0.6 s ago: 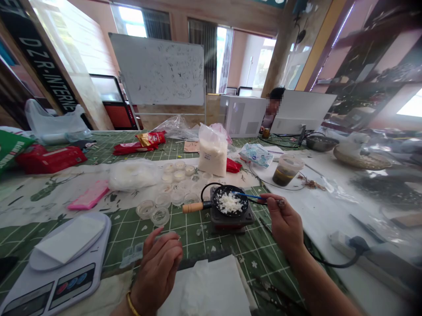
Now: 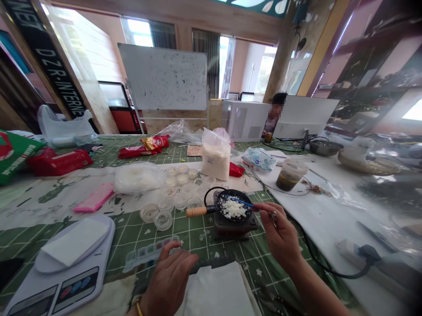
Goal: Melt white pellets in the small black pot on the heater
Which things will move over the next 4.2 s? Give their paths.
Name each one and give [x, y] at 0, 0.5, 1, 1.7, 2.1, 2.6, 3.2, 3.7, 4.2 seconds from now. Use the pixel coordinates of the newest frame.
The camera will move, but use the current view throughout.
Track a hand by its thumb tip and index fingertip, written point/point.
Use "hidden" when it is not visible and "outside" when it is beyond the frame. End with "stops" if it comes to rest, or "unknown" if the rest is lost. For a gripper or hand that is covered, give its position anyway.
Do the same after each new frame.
thin blue stirring stick: [249, 205] [247, 209] [253, 214] [252, 216] [250, 212] [247, 210] [252, 211] [257, 213] [261, 208]
left hand: [187, 266]/[200, 263] [194, 271]/[191, 288] [189, 253]/[187, 228] [192, 257]/[188, 224] [188, 271]/[196, 278] [205, 286]/[196, 304] stops
right hand: [260, 214]/[253, 208] [263, 220]/[255, 214] [274, 222]/[265, 217] [274, 219]/[266, 216] [268, 223]/[259, 216] [265, 223]/[256, 214] [272, 222]/[264, 216] [278, 216]/[271, 214] [280, 217]/[273, 213]

